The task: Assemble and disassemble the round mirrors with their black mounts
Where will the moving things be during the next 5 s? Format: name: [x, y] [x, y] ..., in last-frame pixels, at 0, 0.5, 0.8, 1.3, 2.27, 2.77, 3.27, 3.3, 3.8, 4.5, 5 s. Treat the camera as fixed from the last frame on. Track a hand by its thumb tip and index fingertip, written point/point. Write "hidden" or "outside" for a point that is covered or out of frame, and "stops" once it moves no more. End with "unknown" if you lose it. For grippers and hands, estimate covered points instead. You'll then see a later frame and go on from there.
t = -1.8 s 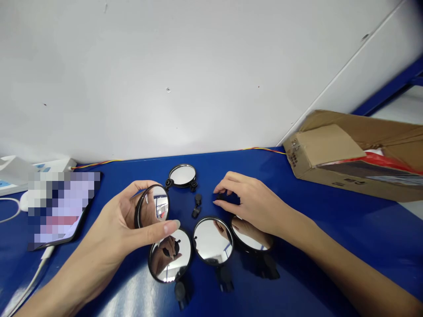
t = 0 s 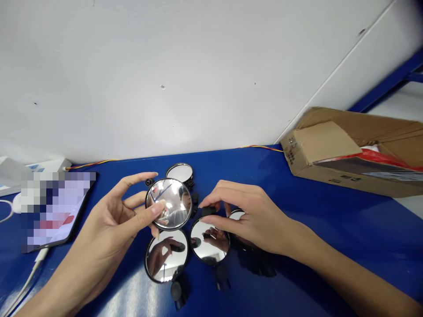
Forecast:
round black-rimmed mirror: [169, 204] [174, 211] [164, 220] [168, 235] [176, 210] [173, 225] [166, 256] stops
round black-rimmed mirror: [179, 173] [179, 173] [179, 173] [179, 173] [179, 173] [179, 173] [179, 173] [179, 173] [179, 173] [179, 173] [174, 183]
black plastic mount: [208, 211] [210, 207] [214, 199] [209, 212] [207, 218] [196, 247] [177, 294] [176, 294] [171, 294] stops
black plastic mount: [195, 198] [195, 198] [195, 198] [195, 198] [195, 198] [195, 198] [195, 198] [195, 198] [195, 198] [205, 196] [212, 195]
left hand: [169, 212]/[156, 177] [173, 208]/[161, 177] [165, 207]/[168, 182] [179, 218]/[175, 205] [188, 228]/[176, 184] [177, 243]/[172, 186] [153, 276]/[173, 202] [153, 276]/[174, 204] [151, 280]/[174, 210] [172, 236]/[182, 192] [166, 213]/[176, 201]
right hand: [203, 220]/[203, 212] [203, 217]/[203, 208] [207, 209]/[204, 197] [203, 225]/[199, 209] [200, 222]/[205, 214] [205, 250]/[201, 232] [217, 206]/[209, 216] [218, 204]/[210, 215] [214, 193]/[204, 191] [210, 205]/[193, 202] [216, 199]/[204, 198]

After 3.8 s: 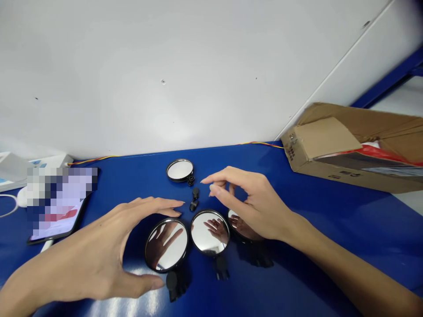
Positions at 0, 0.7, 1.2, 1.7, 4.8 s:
round black-rimmed mirror: [180, 169] [180, 169] [175, 178] [172, 184] [179, 214]
black plastic mount: [196, 194] [207, 192] [212, 191] [218, 190] [202, 208]
left hand: [153, 271]/[175, 204] [173, 228]/[183, 186] [167, 207]/[177, 196] [165, 201]/[178, 181] [160, 235]/[188, 215]
right hand: [214, 187]/[204, 185] [210, 199]/[194, 197] [216, 194]/[204, 194] [220, 194]/[212, 196] [201, 210]/[199, 204]

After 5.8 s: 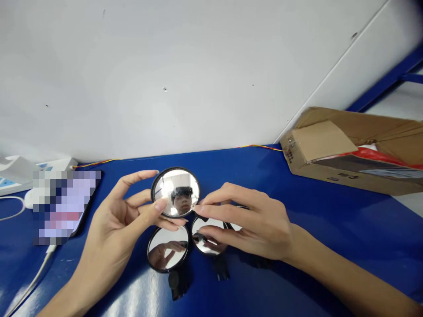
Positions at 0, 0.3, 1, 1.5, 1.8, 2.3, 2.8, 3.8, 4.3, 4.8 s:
round black-rimmed mirror: [175, 193] [183, 204] [212, 231] stops
round black-rimmed mirror: [171, 194] [171, 194] [171, 194] [171, 194] [172, 196] [165, 198] [157, 191] [165, 214] [167, 217] [165, 209]
black plastic mount: [200, 229] [199, 235] [222, 264] [220, 266] stops
black plastic mount: hidden hidden [195, 206] [195, 206] [203, 199] [215, 190] [223, 182] [206, 206] [204, 215] [209, 206]
left hand: [168, 197]/[159, 172] [175, 205]/[175, 180] [171, 198]/[174, 189] [170, 197]/[167, 181] [173, 204]/[178, 189] [172, 205]/[172, 188] [173, 195]/[162, 180] [172, 216]/[180, 212] [171, 229]/[193, 224] [181, 214]/[174, 199]
right hand: [204, 228]/[197, 216] [198, 246]/[191, 199] [222, 289]/[203, 227] [203, 243]/[199, 219] [209, 210]/[203, 225] [220, 190]/[211, 192] [216, 182]/[216, 189] [207, 212]/[206, 203] [206, 221]/[203, 212] [202, 215]/[210, 205]

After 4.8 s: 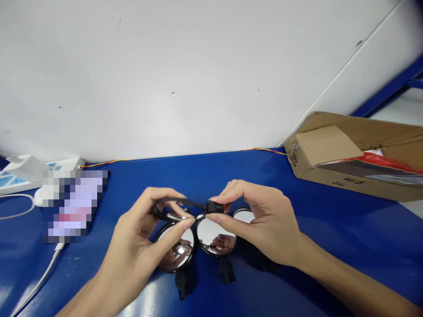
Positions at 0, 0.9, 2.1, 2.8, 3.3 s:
round black-rimmed mirror: [174, 210] [196, 220] [252, 215] [249, 216] [257, 224]
black plastic mount: [214, 208] [212, 254] hidden hidden [273, 254]
left hand: [187, 215]/[181, 200] [193, 216]/[187, 179] unknown
right hand: [208, 216]/[216, 207] [207, 280]/[188, 207] [266, 262]/[245, 203] [266, 271]/[238, 203] [268, 268]/[240, 202]

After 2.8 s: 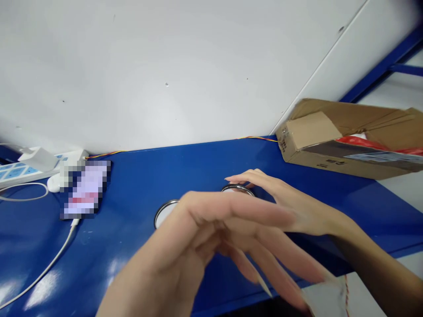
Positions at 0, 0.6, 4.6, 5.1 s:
round black-rimmed mirror: [237, 190] [242, 198] stops
left hand: [216, 220]/[217, 193] [165, 176]/[166, 170] [166, 184]/[166, 194] [169, 185]/[165, 197]

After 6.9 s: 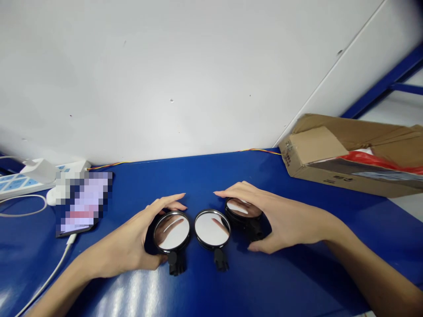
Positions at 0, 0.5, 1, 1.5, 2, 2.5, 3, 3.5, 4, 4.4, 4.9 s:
round black-rimmed mirror: [212, 228] [212, 228] [212, 228] [213, 228] [211, 218] stops
black plastic mount: [219, 258] [219, 258] [219, 258] [220, 258] [218, 244] stops
right hand: [251, 252]/[215, 194] [246, 246]/[216, 190] [238, 197]/[222, 184] [231, 272]/[210, 208] [219, 265]/[208, 220] [233, 242]/[216, 195] [235, 219]/[223, 198] [235, 216]/[224, 199] [235, 215]/[224, 197] [247, 235]/[225, 193] [254, 245]/[224, 194]

